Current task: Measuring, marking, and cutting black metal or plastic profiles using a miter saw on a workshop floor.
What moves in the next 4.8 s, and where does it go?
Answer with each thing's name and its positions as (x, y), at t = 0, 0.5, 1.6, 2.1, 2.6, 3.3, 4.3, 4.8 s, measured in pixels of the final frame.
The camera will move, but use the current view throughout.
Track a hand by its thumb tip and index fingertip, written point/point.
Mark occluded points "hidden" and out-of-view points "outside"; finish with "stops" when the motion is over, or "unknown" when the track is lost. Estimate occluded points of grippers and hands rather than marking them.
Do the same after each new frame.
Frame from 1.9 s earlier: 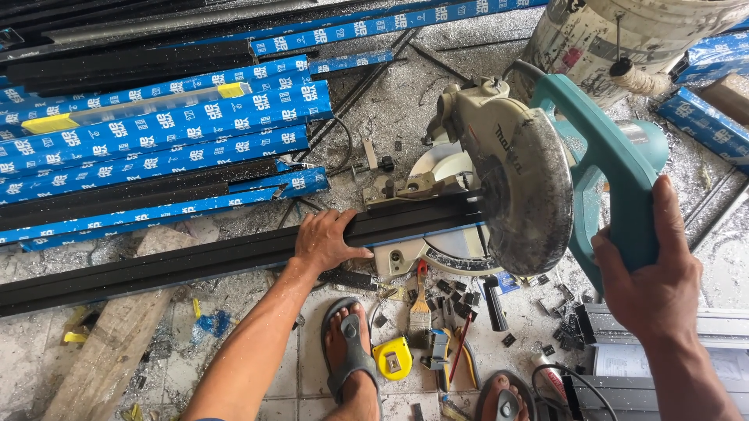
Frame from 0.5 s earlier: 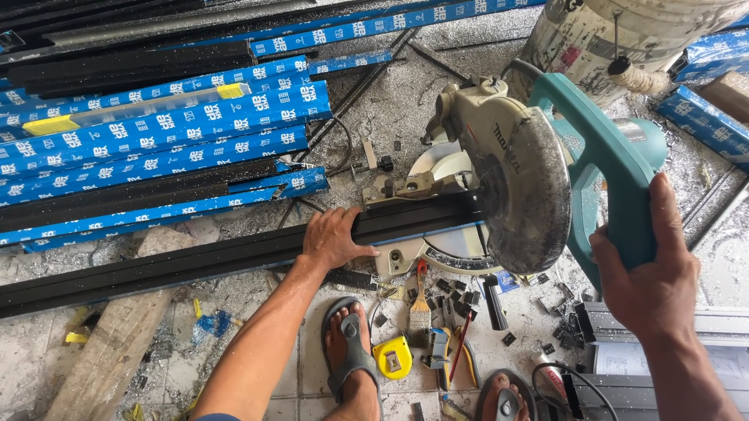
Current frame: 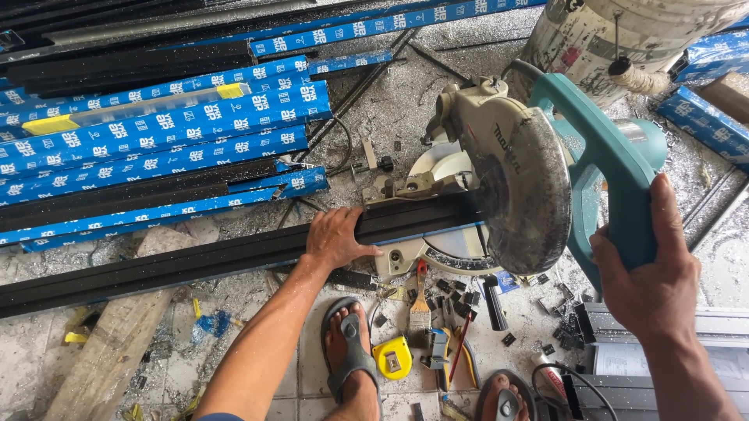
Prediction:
long black aluminium profile: (243, 254) (244, 253) (234, 257) (222, 277) (213, 273) (223, 267) (234, 262) (241, 262)
Makita miter saw: (527, 175) (527, 175) (527, 177) (526, 161) (525, 148) stops
small black profile offcut: (438, 349) (438, 349) (438, 349) (438, 349) (438, 349) (442, 268) (406, 241) (407, 241)
left hand: (384, 254)/(359, 208) (386, 254)/(361, 208) (349, 261)/(325, 215) (307, 285)/(286, 244) (367, 279)/(351, 231) (394, 273)/(383, 218) (411, 260)/(402, 206) (411, 261)/(403, 206)

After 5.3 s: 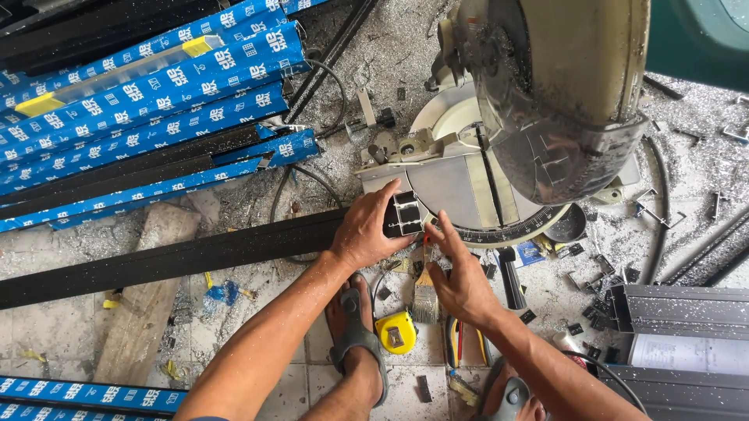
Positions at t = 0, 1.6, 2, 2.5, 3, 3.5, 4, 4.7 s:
long black aluminium profile: (211, 250) (243, 233) (244, 228) (239, 229) stops
Makita miter saw: (544, 105) (544, 105) (544, 99) (537, 140) stops
small black profile offcut: (403, 214) (432, 325) stops
left hand: (414, 238)/(397, 176) (383, 227)/(351, 175) (385, 224)/(352, 174) stops
right hand: (435, 270)/(442, 207) outside/(744, 32) (724, 91)/outside (649, 234)/outside (647, 235)/outside (644, 236)/outside (644, 238)/outside (645, 238)/outside

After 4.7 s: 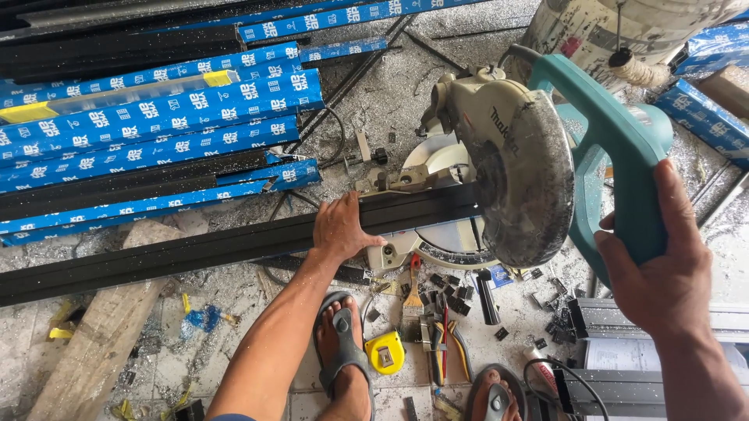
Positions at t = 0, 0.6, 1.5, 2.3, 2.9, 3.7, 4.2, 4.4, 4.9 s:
long black aluminium profile: (240, 243) (239, 245) (233, 246) (234, 247) (232, 248) (235, 246) (227, 263) (213, 268) (215, 262)
Makita miter saw: (528, 168) (528, 170) (525, 173) (525, 174) (524, 176) (528, 169) (530, 160) (528, 138) (528, 138)
small black profile offcut: (429, 336) (429, 336) (429, 336) (429, 336) (429, 336) (429, 336) (429, 336) (429, 336) (436, 251)
left hand: (388, 246)/(357, 200) (388, 246)/(357, 199) (388, 245)/(358, 198) (389, 245)/(359, 196) (388, 245)/(359, 195) (388, 247)/(358, 195) (328, 271)/(307, 227) (312, 276)/(293, 233) (382, 274)/(364, 216)
right hand: (609, 236)/(667, 164) (607, 240)/(664, 170) (602, 247)/(662, 180) (600, 249)/(658, 185) (599, 249)/(658, 188) (616, 230)/(670, 154) (657, 225)/(666, 186) (449, 332)/(440, 303) (439, 272)/(436, 223)

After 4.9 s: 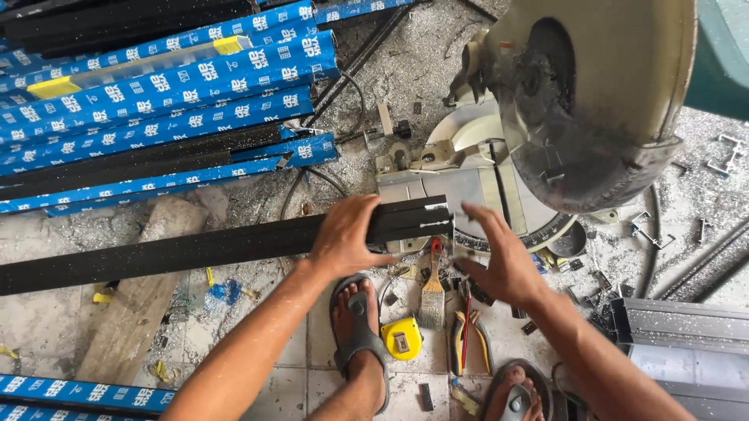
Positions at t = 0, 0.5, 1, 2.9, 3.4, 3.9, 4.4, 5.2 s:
small black profile offcut: (459, 240) (434, 212) (436, 215) (425, 213) stops
teal corded electric drill: hidden hidden hidden hidden hidden (664, 302) (446, 190) (444, 192)
left hand: (399, 262)/(381, 198) (443, 238)/(432, 177) (443, 238)/(433, 178) (432, 236)/(426, 187) (433, 237)/(427, 189) (434, 235)/(425, 189) stops
right hand: (461, 263)/(459, 209) (449, 235)/(434, 179) (455, 234)/(435, 180) unknown

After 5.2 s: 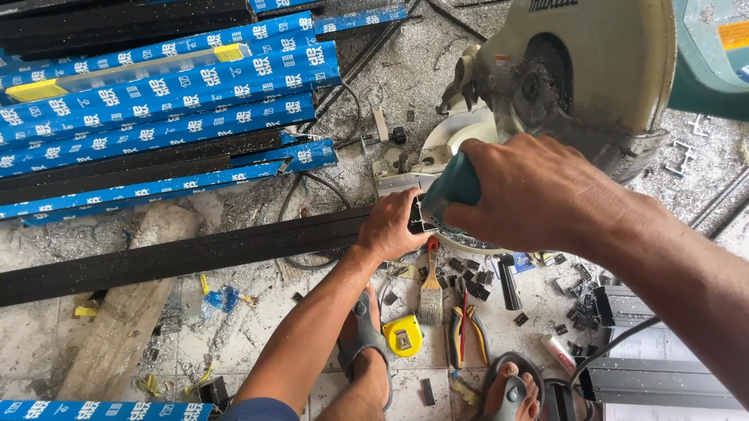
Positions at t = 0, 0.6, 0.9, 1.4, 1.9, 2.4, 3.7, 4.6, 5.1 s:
teal corded electric drill: (454, 187) (443, 192) (437, 195) (436, 197) (435, 199) (434, 199) (440, 161) (425, 164) (427, 168)
right hand: (446, 214)/(470, 196) (431, 221)/(455, 197) (425, 221)/(448, 188) (416, 225)/(449, 179) (415, 229)/(448, 184) (418, 228)/(447, 181) (428, 187)/(462, 164) (412, 192)/(437, 162) (407, 201)/(440, 153)

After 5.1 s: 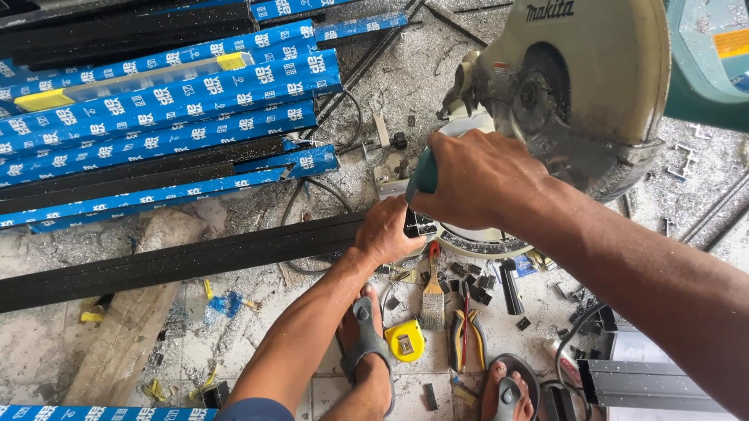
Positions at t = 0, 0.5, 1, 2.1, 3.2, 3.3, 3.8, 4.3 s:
long black aluminium profile: (215, 254) (216, 254) (219, 253) (217, 252) (215, 255) (213, 255) (197, 257) (197, 257)
small black profile offcut: (419, 223) (419, 224) (419, 224) (418, 221) (389, 283) stops
teal corded electric drill: (426, 175) (426, 177) (425, 178) (433, 168) (428, 181) (426, 180) (400, 193) (400, 198)
left hand: (426, 236)/(414, 204) (426, 237)/(414, 203) (427, 238)/(414, 203) (427, 237)/(411, 194) (373, 255)/(344, 210) (371, 252)/(343, 215) stops
right hand: (406, 208)/(438, 161) (407, 209)/(439, 161) (412, 212)/(437, 164) (424, 196)/(453, 170) (421, 208)/(437, 175) (411, 210)/(438, 163) (399, 226)/(411, 182) (394, 232)/(411, 188)

